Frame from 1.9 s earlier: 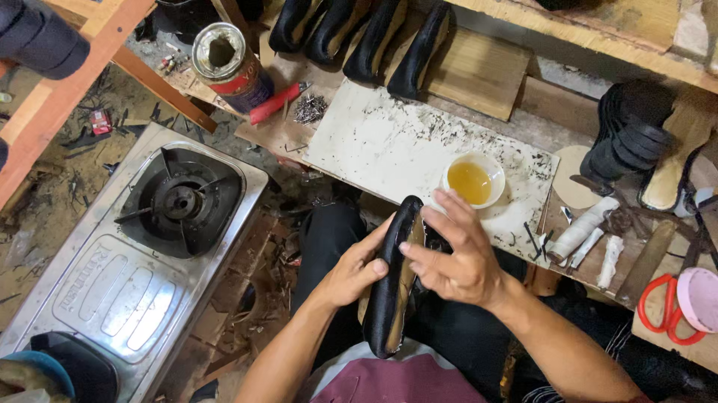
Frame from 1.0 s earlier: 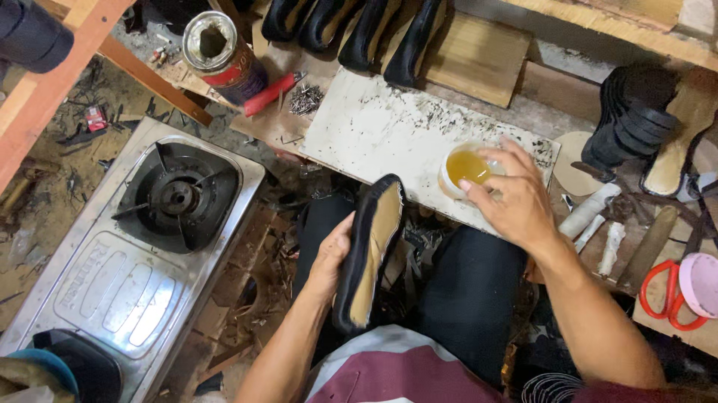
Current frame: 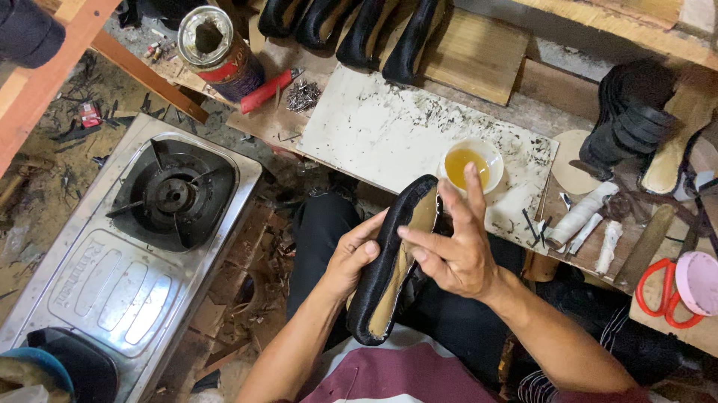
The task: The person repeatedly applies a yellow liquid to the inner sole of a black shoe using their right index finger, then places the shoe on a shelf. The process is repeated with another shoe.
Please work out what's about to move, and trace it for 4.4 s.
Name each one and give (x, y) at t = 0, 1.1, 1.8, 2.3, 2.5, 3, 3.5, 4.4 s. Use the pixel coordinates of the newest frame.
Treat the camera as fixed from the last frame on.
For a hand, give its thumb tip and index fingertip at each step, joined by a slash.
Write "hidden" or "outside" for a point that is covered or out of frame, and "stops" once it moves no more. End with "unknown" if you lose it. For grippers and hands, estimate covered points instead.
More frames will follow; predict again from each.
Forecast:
black shoe with tan sole: (394, 260) (393, 225) (404, 223) (370, 204) (384, 204) (408, 197) (411, 206) (422, 217)
left hand: (375, 246)/(392, 212) (369, 235)/(381, 194) (379, 233)/(390, 194) (340, 219)/(362, 178) (358, 220)/(370, 177) (383, 216)/(391, 175) (384, 206)/(405, 177) (395, 229)/(409, 190)
right hand: (412, 249)/(401, 235) (413, 266)/(408, 236) (405, 279)/(389, 265) (471, 186)/(482, 177) (465, 181)/(476, 181) (404, 273)/(389, 248) (405, 290)/(388, 272) (421, 261)/(409, 244)

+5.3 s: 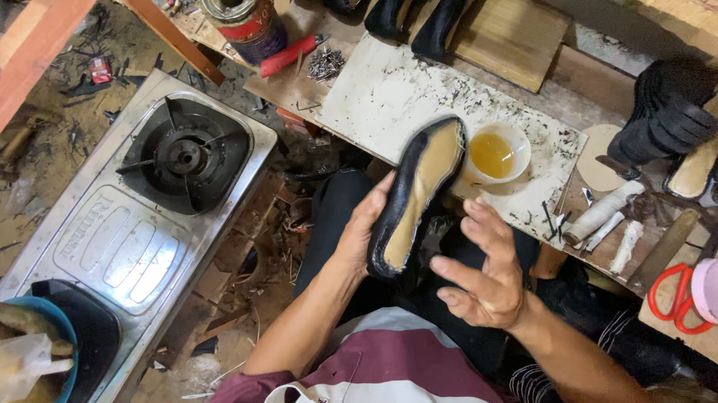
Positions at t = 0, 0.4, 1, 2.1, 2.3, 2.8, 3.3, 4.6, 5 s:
black shoe with tan sole: (417, 196) (354, 201) (384, 231) (395, 247) (392, 246) (378, 240) (390, 243) (387, 229) (393, 229)
left hand: (381, 190)/(414, 166) (333, 186)/(367, 166) (361, 212)/(394, 187) (378, 233)/(405, 201) (370, 229)/(404, 199) (354, 223)/(390, 195) (363, 229)/(398, 198) (367, 209)/(386, 181) (371, 213)/(387, 179)
right hand: (433, 297)/(430, 265) (419, 270)/(463, 227) (483, 173)/(501, 174) (449, 207)/(446, 190) (456, 209)/(453, 190) (478, 185)/(488, 175) (467, 208)/(460, 192) (463, 173)/(478, 153) (482, 170)/(484, 181)

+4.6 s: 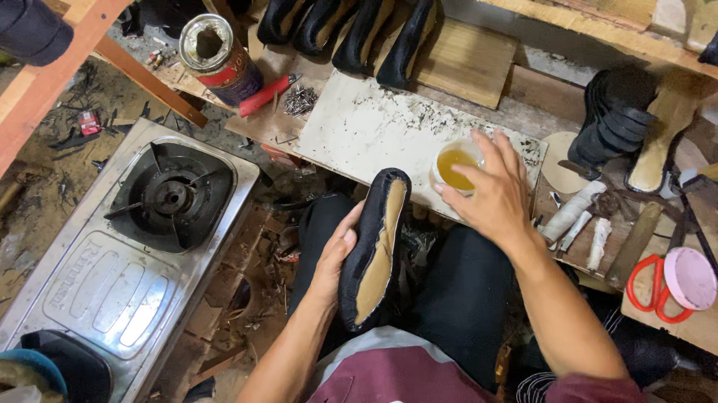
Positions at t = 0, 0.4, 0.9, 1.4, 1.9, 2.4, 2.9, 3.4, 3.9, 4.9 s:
black shoe with tan sole: (374, 250) (379, 249) (391, 251) (390, 249) (393, 244) (377, 233) (387, 226) (395, 225) (399, 226) (386, 219)
left hand: (352, 232)/(369, 204) (356, 235)/(369, 201) (368, 244)/(381, 207) (367, 241)/(378, 205) (370, 235)/(378, 204) (351, 228)/(361, 195) (359, 227)/(369, 191) (369, 224)/(378, 189) (375, 222)/(384, 190) (358, 212)/(379, 178)
right hand: (441, 189)/(453, 170) (458, 185)/(462, 195) (410, 236)/(401, 216) (409, 255)/(398, 242) (398, 269)/(389, 252) (443, 194)/(459, 169) (405, 278)/(397, 244) (402, 274)/(392, 253) (409, 256)/(400, 235) (457, 192)/(470, 179)

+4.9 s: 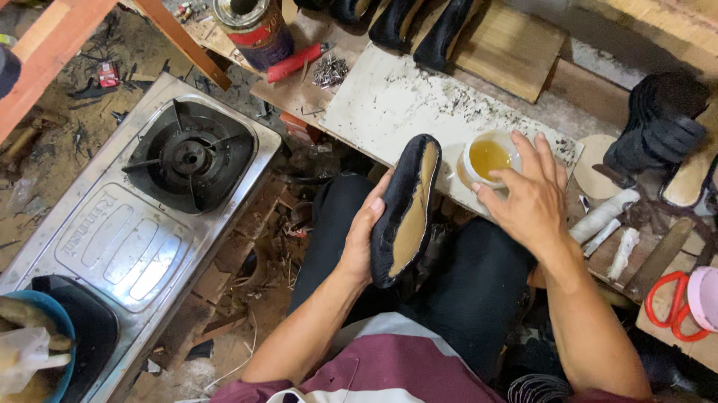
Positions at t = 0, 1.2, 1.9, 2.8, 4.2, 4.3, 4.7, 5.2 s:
black shoe with tan sole: (405, 210) (413, 214) (417, 219) (410, 229) (409, 222) (410, 222) (408, 228) (394, 222)
left hand: (378, 200)/(402, 167) (392, 194)/(419, 171) (395, 195)/(425, 187) (387, 200)/(415, 211) (390, 227)/(393, 184) (387, 230)/(391, 184) (379, 224)/(399, 187) (319, 222)/(385, 206)
right hand: (479, 191)/(494, 178) (407, 290)/(393, 268) (401, 291)/(390, 272) (437, 234)/(439, 214) (420, 273)/(408, 253) (423, 263)/(413, 242) (414, 299)/(414, 259) (449, 265)/(454, 199)

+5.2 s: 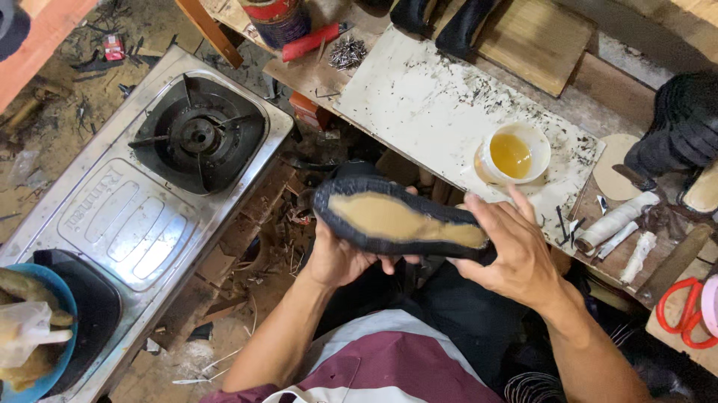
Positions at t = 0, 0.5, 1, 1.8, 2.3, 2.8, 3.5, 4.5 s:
black shoe with tan sole: (402, 217) (368, 218) (394, 232) (413, 236) (399, 232) (373, 225) (397, 240) (404, 243)
left hand: (326, 213)/(393, 200) (332, 201)/(371, 190) (364, 229)/(395, 185) (399, 203)/(425, 185) (381, 186)/(414, 208) (346, 196)/(377, 186) (375, 210)/(406, 195) (383, 218)/(410, 192)
right hand: (455, 264)/(466, 196) (457, 212)/(481, 173) (499, 178)/(502, 185) (435, 226)/(423, 205) (433, 242)/(426, 221) (502, 166)/(517, 169) (441, 251)/(426, 227) (446, 212)/(453, 182)

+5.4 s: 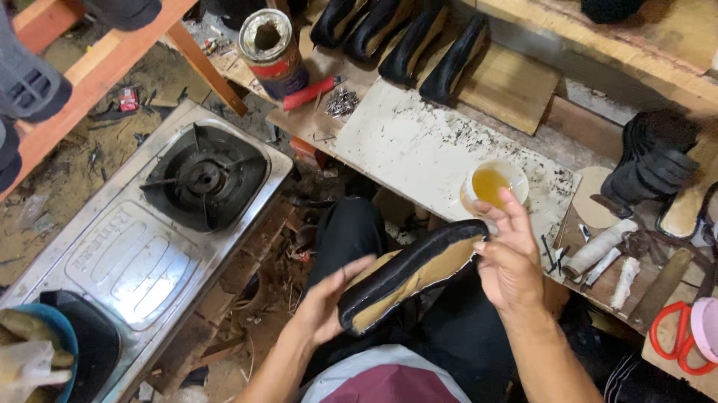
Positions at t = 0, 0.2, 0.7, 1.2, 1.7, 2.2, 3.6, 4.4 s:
black shoe with tan sole: (412, 275) (417, 263) (413, 32) outside outside outside outside outside
black shoe with tan sole: hidden hidden outside outside outside outside outside (381, 245)
left hand: (343, 271)/(377, 260) (346, 274)/(373, 260) (328, 104)/(353, 92) outside outside outside outside (357, 245)/(370, 212)
right hand: (482, 249)/(501, 188) (482, 238)/(506, 180) (468, 254)/(484, 226) (481, 253)/(492, 232) (489, 250)/(495, 230) (510, 221)/(519, 204) (493, 235)/(499, 220) (526, 225)/(534, 211)

